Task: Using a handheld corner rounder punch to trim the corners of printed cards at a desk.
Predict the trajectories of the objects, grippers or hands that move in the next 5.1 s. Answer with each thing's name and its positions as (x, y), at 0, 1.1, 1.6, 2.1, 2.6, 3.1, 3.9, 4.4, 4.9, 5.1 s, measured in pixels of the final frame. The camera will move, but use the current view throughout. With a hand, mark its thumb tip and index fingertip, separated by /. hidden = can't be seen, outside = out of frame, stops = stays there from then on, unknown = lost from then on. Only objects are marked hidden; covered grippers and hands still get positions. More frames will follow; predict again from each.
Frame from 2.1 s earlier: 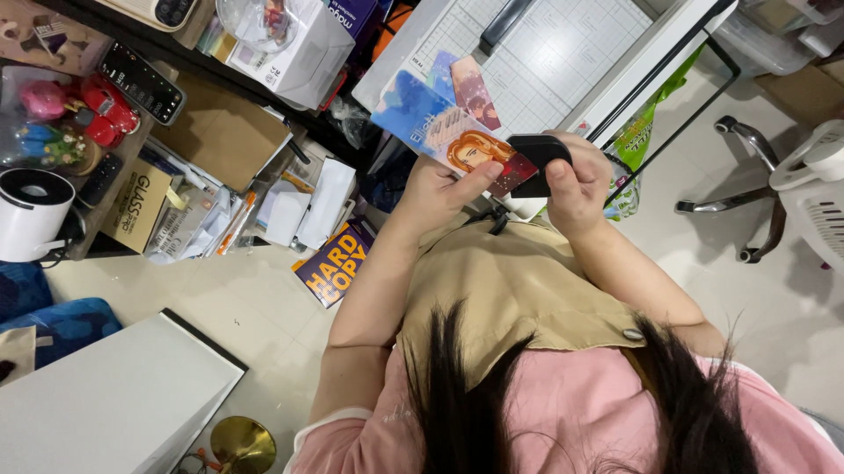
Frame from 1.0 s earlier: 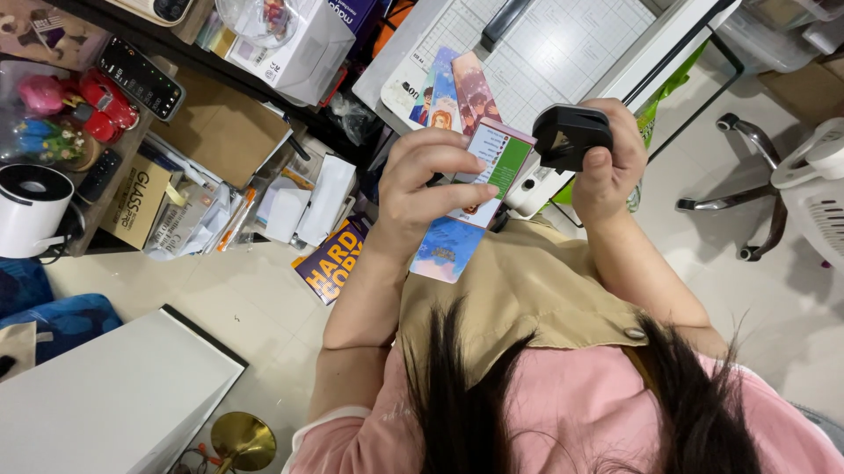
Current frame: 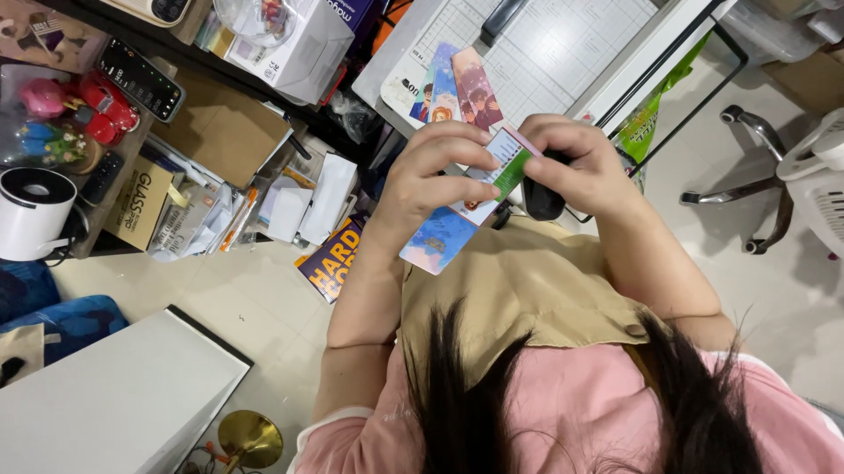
black corner rounder punch: (543, 191) (571, 164) (548, 184) (554, 166) (549, 184) (567, 176) (535, 99) (542, 109) stops
blue and red bookmark with orange-haired character: (470, 201) (417, 122) (417, 113) (441, 163) (468, 194) (489, 185) (488, 170) stops
left hand: (489, 191)/(496, 195) (465, 150)/(459, 147) (467, 150)/(461, 149) (476, 158)/(471, 142) (455, 169)/(463, 140) (499, 177)/(486, 188) (494, 157)/(473, 113) (492, 158)/(485, 117) stops
right hand: (522, 170)/(525, 171) (576, 108)/(543, 113) (522, 159)/(521, 159) (542, 127)/(543, 132) (523, 151)/(530, 161) (539, 136)/(540, 148) (547, 117)/(561, 37) (561, 109)/(564, 94) stops

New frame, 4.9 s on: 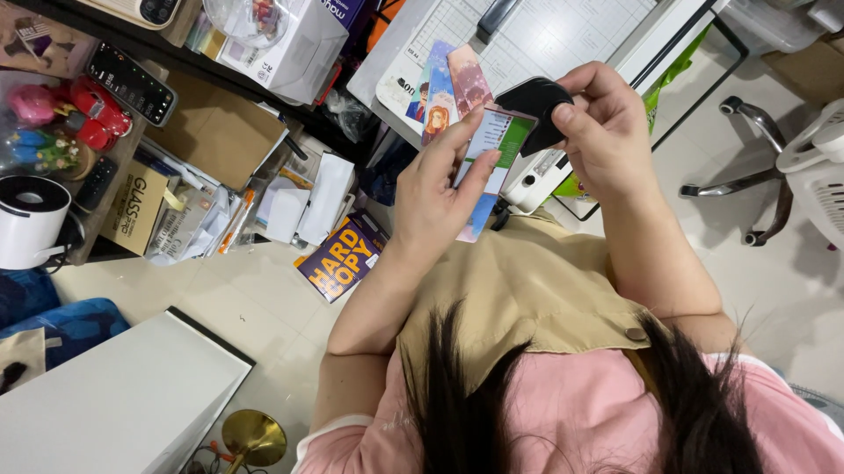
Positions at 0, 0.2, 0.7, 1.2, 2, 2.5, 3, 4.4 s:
black corner rounder punch: (537, 108) (538, 108) (540, 114) (545, 110) (559, 106) (538, 127) (533, 125) (568, 93)
blue and red bookmark with orange-haired character: (489, 174) (489, 173) (492, 176) (496, 174) (457, 117) (441, 109) (437, 104) (429, 97)
left hand: (491, 156)/(476, 114) (490, 156)/(478, 113) (493, 159)/(480, 117) (498, 159)/(486, 118) (480, 163)/(497, 159) (477, 168)/(507, 147) (473, 165)/(502, 144) (461, 148)/(483, 144)
right hand: (558, 107)/(559, 96) (560, 107)/(562, 94) (558, 118)/(567, 102) (565, 107)/(574, 101) (591, 93)/(590, 98) (560, 122)/(557, 125) (557, 124)/(556, 120) (595, 87)/(600, 95)

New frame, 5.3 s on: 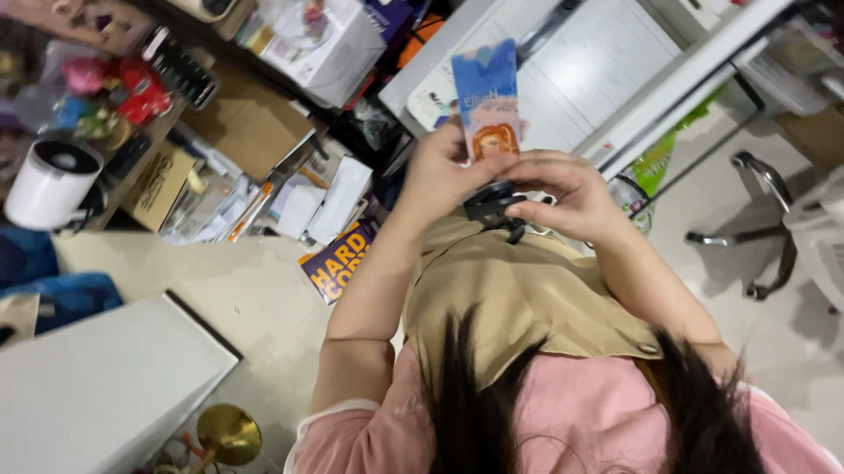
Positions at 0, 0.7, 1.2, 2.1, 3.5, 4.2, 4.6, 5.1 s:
black corner rounder punch: (492, 203) (462, 216) (449, 213) (472, 228) (485, 210) (493, 196) (546, 147) (535, 141)
blue and red bookmark with orange-haired character: (489, 109) (447, 112) (433, 117) (445, 115) (448, 113) (436, 98) (429, 97) (443, 81)
left hand: (514, 161)/(506, 133) (458, 124)/(467, 111) (448, 121)/(463, 122) (399, 126)/(472, 91) (408, 118)/(474, 95) (415, 86)/(452, 85) (434, 97)/(415, 74) (436, 82)/(433, 61)
right hand: (506, 211)/(504, 177) (473, 223)/(464, 199) (464, 222)/(457, 195) (489, 233)/(471, 210) (498, 212)/(486, 194) (503, 202)/(496, 182) (551, 151)/(558, 140) (536, 147)/(546, 136)

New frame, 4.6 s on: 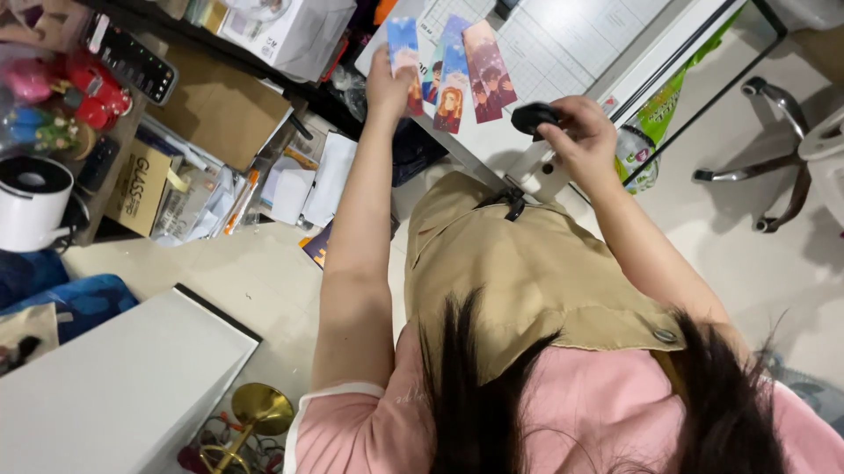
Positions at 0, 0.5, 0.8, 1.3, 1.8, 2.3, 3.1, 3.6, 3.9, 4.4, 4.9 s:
black corner rounder punch: (535, 118) (524, 114) (518, 120) (516, 123) (555, 81) (551, 90) (559, 108) (570, 118) (572, 121) (575, 115) (583, 116)
blue and red bookmark with orange-haired character: (405, 67) (419, 45) (414, 55) stops
blue and red bookmark with orange-haired character: (452, 83) (452, 83) (452, 82) (450, 93) (464, 104) (509, 165) (513, 182) (519, 193) stops
left hand: (410, 67)/(386, 42) (410, 49)/(404, 24) (468, 99)/(437, 69) (456, 97)/(436, 83) (452, 96)/(454, 111) (496, 152)/(473, 176) (502, 166)/(477, 190) (511, 176)/(480, 199) stops
right hand: (542, 123)/(549, 110) (524, 121)/(534, 106) (520, 128)/(532, 112) (518, 129)/(531, 113) (570, 84)/(577, 73) (577, 83)/(573, 74) (578, 112)/(573, 110) (589, 118)/(565, 116) (590, 116)/(568, 118) (599, 107)/(590, 119) (611, 108)/(582, 111)

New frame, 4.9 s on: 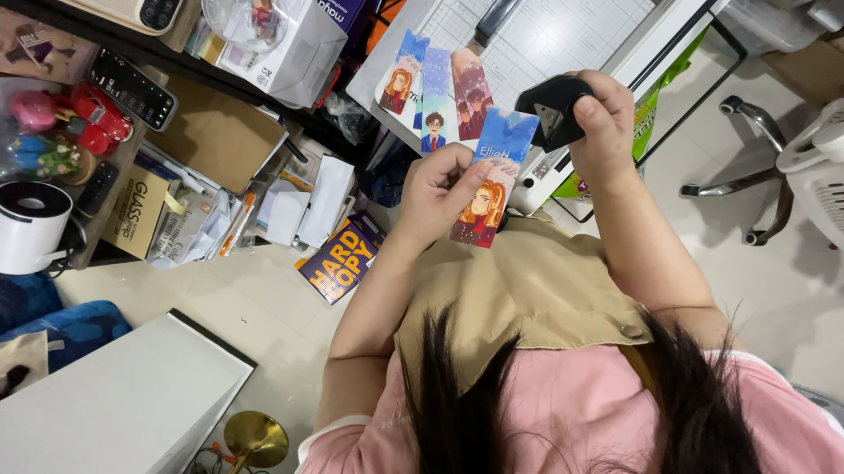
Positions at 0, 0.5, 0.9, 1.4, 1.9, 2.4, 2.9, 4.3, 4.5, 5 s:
black corner rounder punch: (555, 111) (575, 119) (523, 129) (541, 104) (529, 125) (528, 127) (531, 126) (540, 115) (550, 125) (568, 135)
blue and red bookmark with orange-haired character: (493, 178) (477, 177) (458, 164) (423, 139) (440, 143) (436, 145) (435, 147) (466, 99) stops
left hand: (486, 165)/(460, 185) (474, 164)/(455, 180) (440, 145)/(452, 118) (446, 146)/(457, 151) (466, 153)/(473, 161) (460, 153)/(471, 162) (459, 155)/(466, 168) (473, 117)/(443, 72) (502, 97)/(511, 85) (542, 92)/(592, 111)
right hand: (579, 100)/(555, 107) (602, 100)/(558, 106) (542, 113)/(524, 126) (571, 91)/(552, 95) (548, 120)/(536, 126) (548, 129)/(536, 131) (553, 121)/(539, 128) (540, 139)/(556, 125) (557, 153)/(560, 141) (563, 116)/(580, 115)

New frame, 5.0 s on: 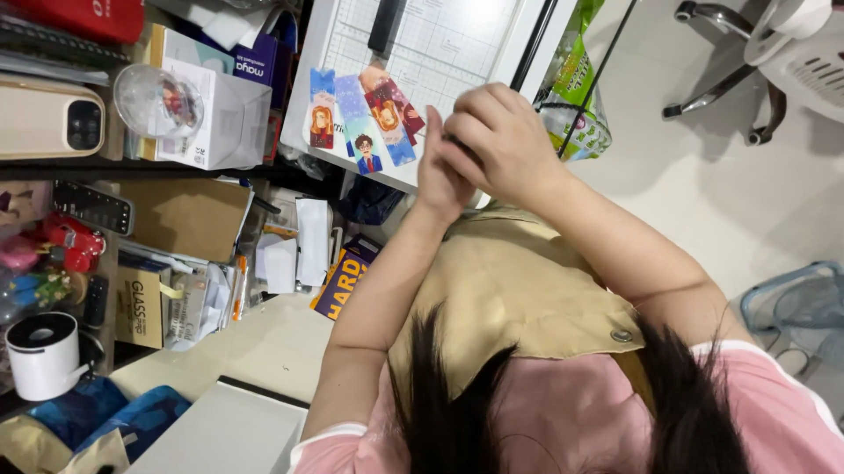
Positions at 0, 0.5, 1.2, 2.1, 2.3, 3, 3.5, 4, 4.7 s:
black corner rounder punch: (462, 147) hidden hidden hidden hidden hidden hidden (420, 138) (395, 136)
left hand: (431, 111)/(485, 112) (409, 116)/(458, 117) (423, 120)/(458, 133) (435, 123)/(451, 145) (440, 142)/(444, 168) (425, 140)/(445, 149) (420, 119)/(451, 115) (380, 122)/(422, 97) (357, 118)/(390, 107)
right hand: (436, 141)/(456, 132) (381, 130)/(411, 139) (378, 128)/(411, 144) (409, 227)/(413, 208) (423, 249)/(430, 225) (418, 254)/(443, 226) (419, 242)/(439, 212) (399, 113)/(419, 100) (364, 81)/(409, 106)

